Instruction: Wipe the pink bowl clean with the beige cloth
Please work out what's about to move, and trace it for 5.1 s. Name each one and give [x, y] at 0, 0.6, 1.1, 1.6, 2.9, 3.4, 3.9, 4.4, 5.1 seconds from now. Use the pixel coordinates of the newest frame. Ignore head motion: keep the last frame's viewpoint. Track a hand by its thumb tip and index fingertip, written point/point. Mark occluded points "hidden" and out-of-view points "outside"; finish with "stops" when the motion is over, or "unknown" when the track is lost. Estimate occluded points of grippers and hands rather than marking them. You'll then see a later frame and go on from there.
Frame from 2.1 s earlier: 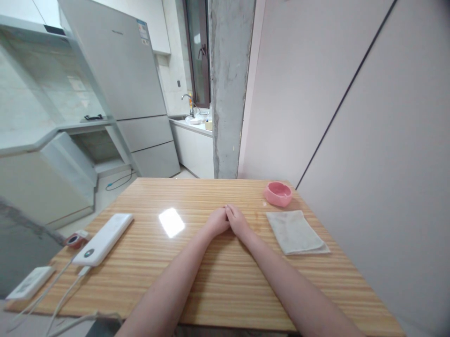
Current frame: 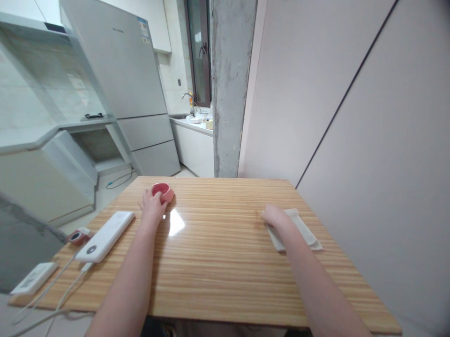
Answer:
pink bowl: [162, 193] [161, 195] [161, 195] [161, 195] [216, 190] [230, 200] stops
beige cloth: hidden [172, 228] [153, 227] [153, 227] [153, 227] [153, 227] [158, 225] [210, 226] hidden
left hand: [169, 198]/[164, 193] [157, 222]/[160, 201] [232, 208]/[233, 207] [237, 213]/[241, 211] [218, 200]/[215, 199] [233, 212]/[231, 209] [142, 223]/[138, 217] [197, 224]/[207, 204] [218, 188]/[215, 185]

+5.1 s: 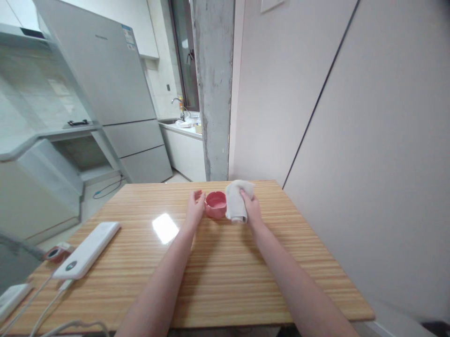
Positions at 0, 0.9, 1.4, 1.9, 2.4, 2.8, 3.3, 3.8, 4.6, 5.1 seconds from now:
pink bowl: [216, 205] [214, 199] [211, 198] [207, 199] [206, 200] [209, 197] [208, 198] [207, 198] [212, 199] [212, 199]
left hand: [205, 192]/[202, 189] [216, 201]/[205, 195] [214, 199]/[208, 193] [210, 202]/[207, 192] [210, 202]/[203, 190] [209, 202]/[207, 197] [207, 203]/[206, 190] [207, 204]/[205, 191] [213, 201]/[205, 193] [214, 203]/[205, 189]

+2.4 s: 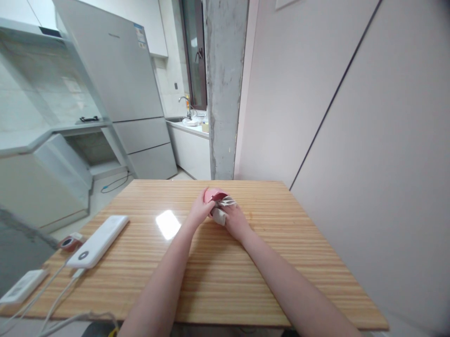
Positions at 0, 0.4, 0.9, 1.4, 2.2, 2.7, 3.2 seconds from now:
right hand: [219, 213]/[213, 207] [221, 212]/[216, 207] [220, 214]/[214, 208] [221, 213]/[216, 209] [225, 212]/[220, 210] [224, 216]/[218, 209] [225, 217]/[220, 215]

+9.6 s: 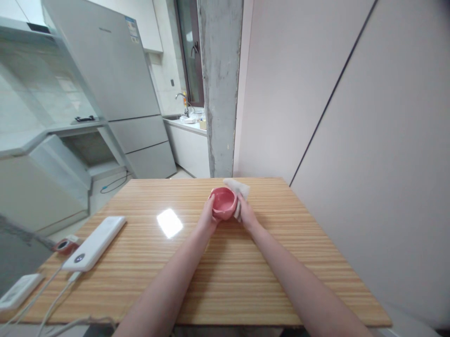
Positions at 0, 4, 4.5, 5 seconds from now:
beige cloth: [238, 193] [237, 198] [233, 214] [234, 213]

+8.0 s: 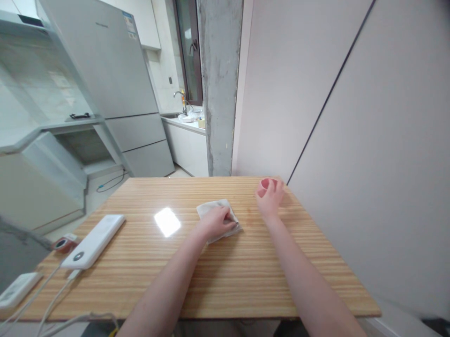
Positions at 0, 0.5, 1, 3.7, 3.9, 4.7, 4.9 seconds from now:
beige cloth: [219, 218] [223, 221] [220, 211] hidden [287, 228] stops
left hand: [236, 225]/[229, 223] [222, 205]/[223, 210] [179, 190]/[183, 194] [225, 205]/[226, 210] [228, 210]/[229, 214] [229, 214]/[230, 216] [225, 216]/[230, 213]
right hand: [258, 192]/[266, 183] [228, 218]/[232, 219] [247, 191]/[247, 188] unknown

